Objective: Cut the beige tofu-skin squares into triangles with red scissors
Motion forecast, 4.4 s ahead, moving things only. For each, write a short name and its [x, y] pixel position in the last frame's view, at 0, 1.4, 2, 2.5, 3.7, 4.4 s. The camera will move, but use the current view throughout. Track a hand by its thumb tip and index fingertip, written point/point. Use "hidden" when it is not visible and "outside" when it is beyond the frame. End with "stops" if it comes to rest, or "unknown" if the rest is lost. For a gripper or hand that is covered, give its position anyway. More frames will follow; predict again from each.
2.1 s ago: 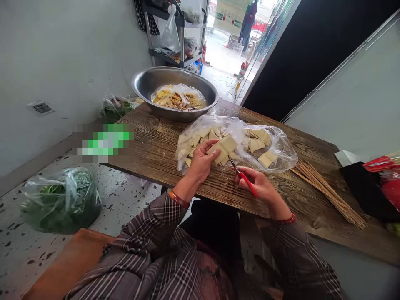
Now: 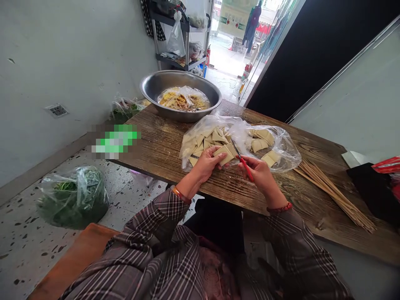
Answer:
right hand: [237, 164]/[234, 158] [238, 173]/[234, 165] [236, 175]/[233, 167] [236, 175]/[234, 169] [232, 173]/[231, 166] [230, 166]/[230, 159]

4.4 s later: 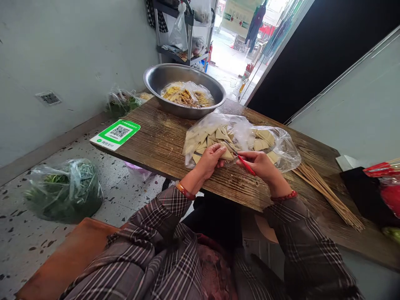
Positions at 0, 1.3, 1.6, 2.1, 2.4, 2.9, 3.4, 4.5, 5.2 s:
red-handled scissors: [242, 160] [258, 162] [258, 163] [256, 170] [252, 172] [247, 170] [246, 172] stops
beige tofu-skin square: hidden hidden [232, 143] [229, 148] [227, 149] [218, 143] [222, 147] [227, 150] [228, 151]
left hand: [229, 147]/[225, 153] [231, 154]/[233, 153] [232, 145]/[232, 148] [232, 152]/[228, 149] [231, 151]/[228, 148] [225, 149]/[220, 143] [228, 152]/[225, 147] [232, 155]/[226, 152] [231, 154]/[225, 156]
right hand: [234, 164]/[233, 157] [255, 160]/[251, 154] [255, 161]/[251, 154] [251, 172]/[247, 162] [247, 174]/[243, 165] [241, 172]/[238, 163] [238, 178]/[238, 166] [236, 177]/[233, 169] [237, 180]/[234, 171]

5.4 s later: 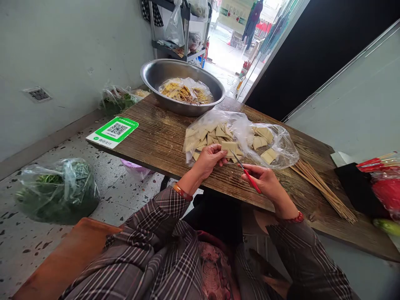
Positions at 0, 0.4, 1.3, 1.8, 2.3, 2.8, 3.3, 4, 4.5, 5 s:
red-handled scissors: [246, 172] [245, 171] [243, 169] [242, 168] [239, 165] [255, 157] [260, 158] [252, 141] [252, 138] [260, 117]
left hand: [232, 151]/[226, 154] [235, 153]/[228, 157] [232, 150]/[228, 155] [232, 150]/[226, 155] [229, 148]/[225, 152] [226, 146]/[220, 147] [227, 134]/[222, 125] [190, 168]/[197, 157] [186, 156]/[187, 158] [178, 109]/[178, 118]
right hand: [239, 177]/[236, 168] [238, 174]/[235, 166] [235, 172]/[233, 166] [234, 173]/[233, 165] [230, 166]/[230, 164] [251, 153]/[249, 149] [258, 153]/[255, 148] [242, 148]/[253, 136] [244, 139]/[249, 133] [250, 118]/[259, 114]

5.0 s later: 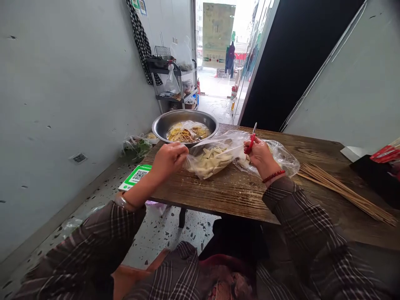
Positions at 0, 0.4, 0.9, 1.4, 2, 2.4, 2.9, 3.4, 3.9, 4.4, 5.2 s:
red-handled scissors: [252, 139] [259, 138] [267, 158] [228, 151] [224, 147] [225, 148] [228, 155] [229, 157] [232, 158] [233, 157] [241, 160]
plastic bag of tofu-skin triangles: [212, 157] [212, 153] [215, 168] [208, 169] [206, 171] [207, 172] [208, 174] [210, 176] [209, 176] [210, 167] [214, 163]
left hand: [184, 153]/[186, 159] [183, 121]/[190, 127] [194, 173]/[194, 179] [206, 178]/[202, 166] [194, 154]/[190, 152] [200, 155]/[196, 151] [195, 172]/[187, 159] [196, 193]/[192, 176] [203, 207]/[195, 211] [200, 180]/[199, 182] [222, 181]/[219, 165]
right hand: [243, 142]/[251, 137] [248, 142]/[253, 134] [260, 154]/[263, 147] [224, 153]/[224, 144] [222, 148]/[222, 143] [224, 150]/[225, 147] [228, 156]/[229, 153] [230, 160]/[231, 154] [230, 161]/[233, 155] [232, 160]/[234, 152] [240, 162]/[240, 153]

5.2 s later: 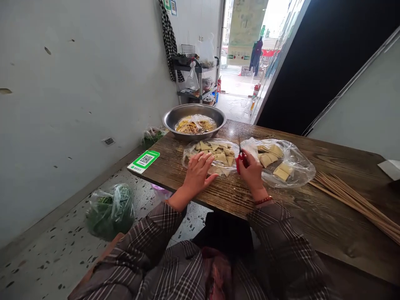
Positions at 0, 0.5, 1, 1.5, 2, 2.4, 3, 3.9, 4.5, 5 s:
red-handled scissors: [241, 157] [229, 165] [286, 176] [296, 194] [294, 195] [295, 194] [296, 195] [285, 150] [298, 153] [290, 155]
plastic bag of tofu-skin squares: [279, 163] [279, 163] [279, 163] [274, 158] [274, 158] [276, 160] [276, 161] [267, 159] [266, 164] [264, 175]
left hand: [217, 174]/[215, 158] [215, 182]/[213, 177] [255, 173]/[259, 166] [268, 158]/[263, 152] [267, 162]/[263, 152] [269, 168]/[269, 162] [269, 173]/[273, 168] [261, 149]/[263, 134] [269, 158]/[267, 141] [255, 153]/[257, 151]
right hand: [238, 158]/[241, 149] [229, 170]/[229, 161] [278, 177]/[288, 166] [287, 191]/[294, 183] [287, 192]/[296, 183] [289, 191]/[296, 183] [289, 192]/[298, 184] [281, 154]/[288, 140] [291, 152]/[298, 146] [284, 155]/[287, 150]

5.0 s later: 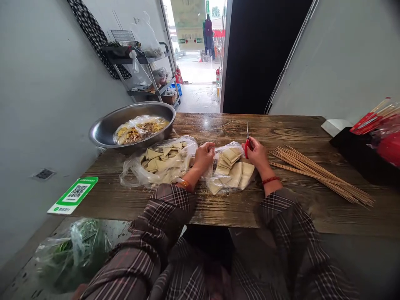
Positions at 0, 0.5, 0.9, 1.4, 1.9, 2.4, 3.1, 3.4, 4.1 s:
red-handled scissors: [248, 142] [255, 141] [246, 146] [245, 146] [249, 145] [258, 139] [196, 153] [196, 156] [196, 151]
plastic bag of tofu-skin triangles: [160, 162] [160, 162] [160, 162] [160, 162] [160, 162] [160, 162] [164, 167] [163, 168] [164, 170]
plastic bag of tofu-skin squares: [229, 168] [229, 169] [229, 169] [228, 171] [229, 170] [229, 168] [239, 167] stops
stack of tofu-skin sheets: [230, 157] [230, 157] [232, 157] [231, 156] [226, 155] [223, 174] stops
left hand: [214, 150]/[217, 146] [227, 167]/[233, 155] [227, 168]/[235, 155] [225, 164]/[235, 155] [224, 153]/[224, 154] [192, 163]/[188, 147] [181, 203]/[181, 186] [149, 188]/[147, 177] [154, 196]/[154, 182]
right hand: [241, 144]/[245, 137] [247, 141]/[253, 133] [242, 147]/[245, 139] [242, 147]/[245, 141] [245, 143]/[247, 138] [252, 140]/[258, 132] [191, 154]/[193, 150] [191, 157]/[196, 152] [191, 153]/[199, 146]

